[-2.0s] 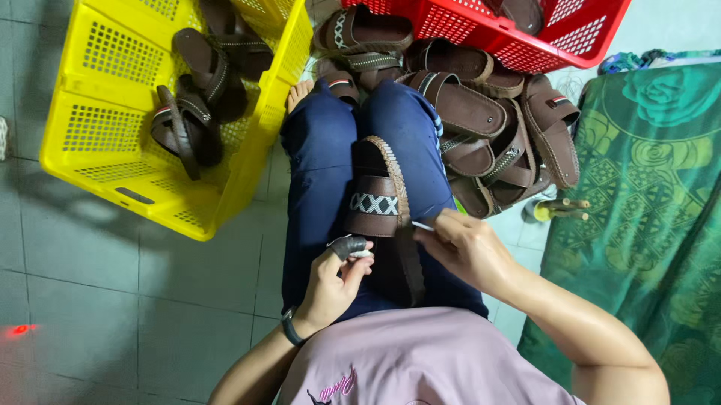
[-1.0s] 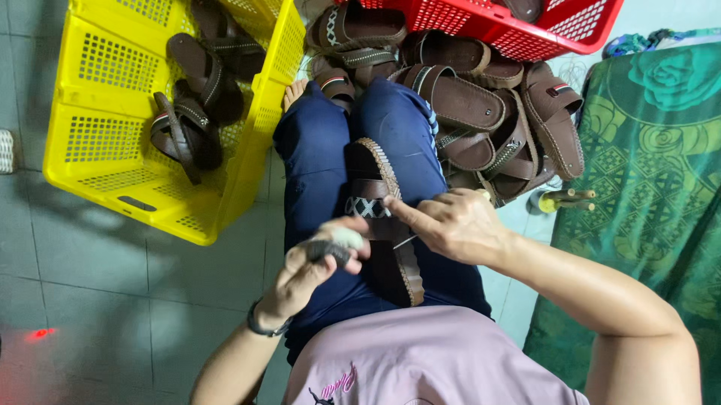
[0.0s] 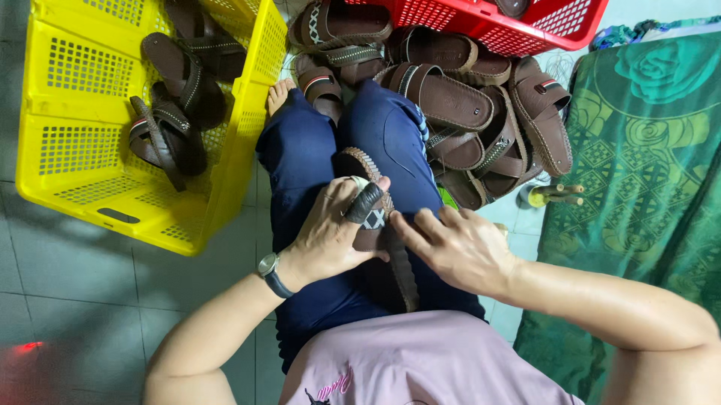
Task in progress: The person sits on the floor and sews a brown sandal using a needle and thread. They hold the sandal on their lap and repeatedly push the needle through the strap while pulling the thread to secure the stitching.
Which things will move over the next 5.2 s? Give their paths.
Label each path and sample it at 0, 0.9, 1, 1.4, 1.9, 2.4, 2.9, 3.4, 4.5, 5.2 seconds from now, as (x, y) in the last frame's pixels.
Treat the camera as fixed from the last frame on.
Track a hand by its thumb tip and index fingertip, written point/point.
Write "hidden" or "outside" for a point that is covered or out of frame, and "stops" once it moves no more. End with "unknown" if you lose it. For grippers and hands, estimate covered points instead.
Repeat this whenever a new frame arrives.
sewing awl with wooden handle: (456, 225) (408, 223) (409, 224) (419, 216) (446, 226) (425, 242) (585, 130) (449, 209) (408, 220) (414, 217)
left hand: (392, 257)/(387, 182) (363, 293)/(378, 277) (368, 266)/(374, 264) (372, 249)/(377, 249) (383, 279)/(382, 284) (342, 273)/(357, 261) (230, 259)/(225, 239) (337, 296)/(359, 296) (393, 249)/(363, 194) (375, 249)/(373, 246)
right hand: (422, 236)/(393, 216) (401, 236)/(401, 223) (398, 235)/(401, 229) (409, 234)/(394, 221) (488, 236)/(424, 221) (415, 260)/(416, 254) (576, 139)/(591, 103) (396, 224)/(379, 207) (399, 228)/(393, 220) (408, 233)/(388, 213)

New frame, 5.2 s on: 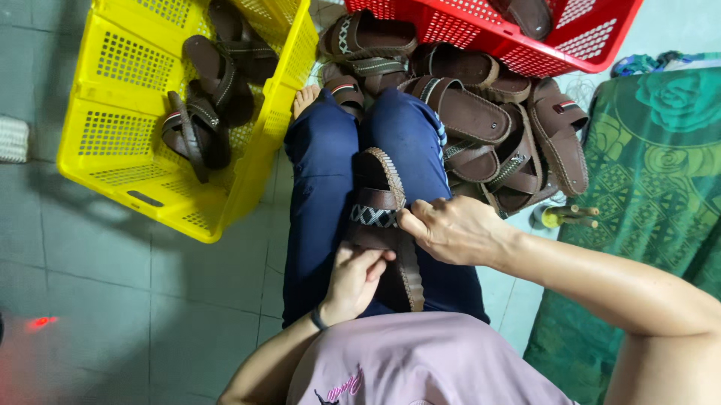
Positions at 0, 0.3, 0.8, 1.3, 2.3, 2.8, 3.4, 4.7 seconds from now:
sewing awl with wooden handle: (425, 216) (429, 211) (414, 266) (512, 235) (455, 210) (437, 206) (435, 213) (420, 216)
thin sewing thread: hidden hidden (421, 222) (401, 229) (349, 246) hidden hidden hidden
left hand: (385, 247)/(383, 244) (383, 244)/(387, 247) (379, 267)/(378, 256) (304, 251)/(316, 252) (336, 276)/(340, 288) (385, 261)/(376, 191) (402, 245)/(400, 180) (345, 138)/(337, 147)
right hand: (418, 232)/(401, 210) (433, 222)/(410, 211) (410, 274)/(406, 276) (509, 212)/(514, 212) (412, 216)/(392, 199) (431, 221)/(405, 210) (411, 227)/(393, 205) (417, 227)/(415, 217)

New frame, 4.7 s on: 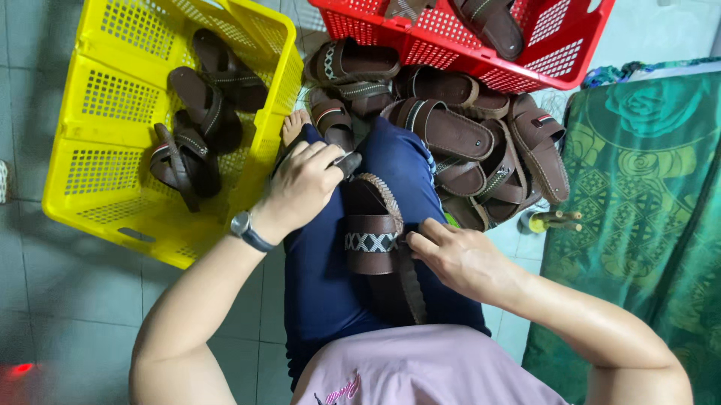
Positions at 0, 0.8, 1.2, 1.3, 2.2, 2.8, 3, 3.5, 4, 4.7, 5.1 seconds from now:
sewing awl with wooden handle: (418, 240) (419, 239) (420, 239) (425, 237) (417, 233) (455, 223) (526, 205) (422, 252) (557, 175) (437, 228) (428, 221)
thin sewing thread: hidden hidden hidden hidden hidden hidden (433, 229) hidden hidden (349, 261) hidden
left hand: (341, 170)/(333, 179) (375, 184)/(360, 184) (389, 148)/(385, 138) (337, 120)/(341, 97) (379, 281)/(386, 282) (378, 264)/(380, 264) (388, 275)/(390, 284) (349, 280)/(352, 276) (234, 267)/(230, 243) (348, 296)/(348, 312) (369, 274)/(360, 206)
right hand: (416, 250)/(413, 240) (414, 249)/(421, 248) (412, 249)/(412, 238) (418, 248)/(413, 230) (414, 243)/(406, 233) (454, 237)/(415, 218) (526, 239)/(483, 210) (421, 255)/(414, 248) (556, 186)/(557, 155) (412, 227)/(387, 212) (424, 236)/(396, 224)

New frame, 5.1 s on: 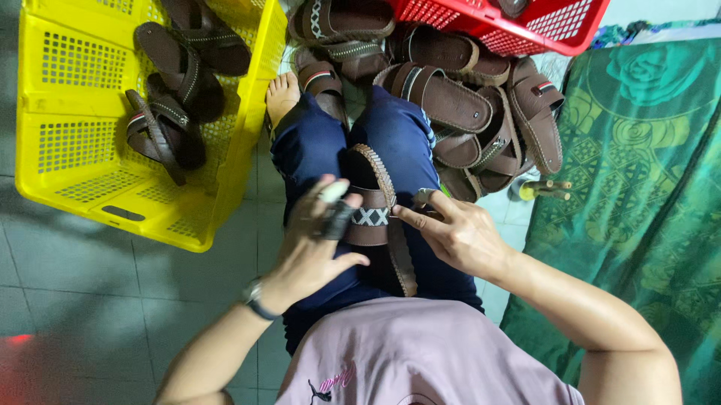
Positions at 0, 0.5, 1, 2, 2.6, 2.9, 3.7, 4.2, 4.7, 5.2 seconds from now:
sewing awl with wooden handle: (426, 208) (412, 214) (408, 208) (407, 211) (413, 212) (414, 212) (459, 222) (469, 231) (425, 228) (469, 200)
thin sewing thread: hidden hidden hidden hidden hidden hidden hidden (413, 213) (388, 222) (361, 232)
left hand: (367, 258)/(358, 196) (396, 234)/(380, 181) (344, 257)/(329, 234) (348, 275)/(358, 262) (368, 249)/(367, 247) (378, 239)/(376, 249) (375, 243)/(378, 244) (380, 270)/(386, 264) (343, 262)/(351, 259) (334, 240)/(307, 223)
right hand: (422, 222)/(394, 211) (400, 218)/(399, 214) (398, 221)/(404, 216) (400, 222)/(400, 214) (407, 228)/(395, 212) (408, 224)/(394, 207) (457, 229)/(420, 207) (461, 246)/(431, 222) (408, 231)/(405, 233) (441, 207)/(441, 171)

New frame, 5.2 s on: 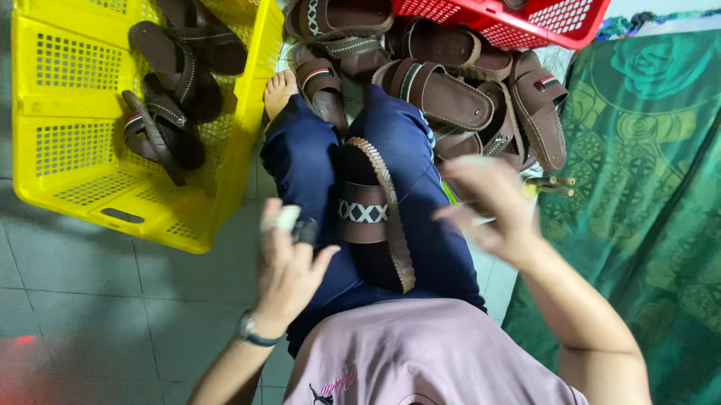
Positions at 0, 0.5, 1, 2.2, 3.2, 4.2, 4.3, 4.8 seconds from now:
sewing awl with wooden handle: (473, 202) (422, 213) (427, 198) (424, 190) (415, 207) (463, 197) (437, 203) (429, 207)
thin sewing thread: (363, 236) (330, 249) hidden hidden hidden hidden hidden hidden
left hand: (336, 243)/(309, 227) (314, 284)/(317, 295) (372, 252)/(371, 189) (370, 189)/(358, 176) (361, 265)/(373, 263) (376, 234)/(377, 234) (377, 235)/(378, 234) (383, 235)/(384, 240)
right hand: (445, 210)/(444, 173) (414, 203)/(384, 189) (423, 214)/(398, 201) (413, 194)/(411, 191) (402, 217)/(394, 202) (453, 216)/(427, 197) (432, 213)/(405, 202) (422, 217)/(394, 202)

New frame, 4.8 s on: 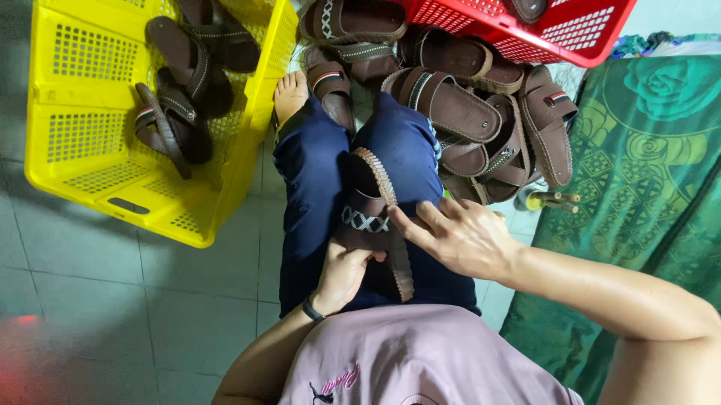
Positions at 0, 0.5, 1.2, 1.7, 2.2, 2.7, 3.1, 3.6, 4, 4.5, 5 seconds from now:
brown sandal with white X-patterned strap: (373, 226) (373, 225) (375, 225) (373, 226) (373, 226) (373, 226) (374, 223) (375, 225) (378, 225) (383, 220) (381, 210)
sewing awl with wooden handle: (430, 218) (417, 217) (518, 206) (441, 223) (432, 233) (570, 166) (428, 222) (428, 209) (433, 207) (422, 208) (452, 215)
left hand: (383, 241)/(384, 248) (383, 240)/(386, 246) (381, 251)/(379, 269) (361, 267)/(364, 260) (350, 261)/(354, 259) (225, 253)/(226, 237) (339, 275)/(354, 280) (270, 214)/(252, 190) (392, 255)/(387, 190) (411, 244)/(407, 183) (366, 226)/(368, 185)
right hand: (423, 228)/(396, 211) (409, 229)/(399, 216) (535, 232)/(479, 195) (422, 240)/(426, 225) (420, 254)/(407, 244) (554, 175)/(578, 140) (407, 212)/(393, 197) (418, 222)/(401, 201) (424, 222)/(399, 209) (411, 216)/(414, 211) (389, 310)/(371, 270)

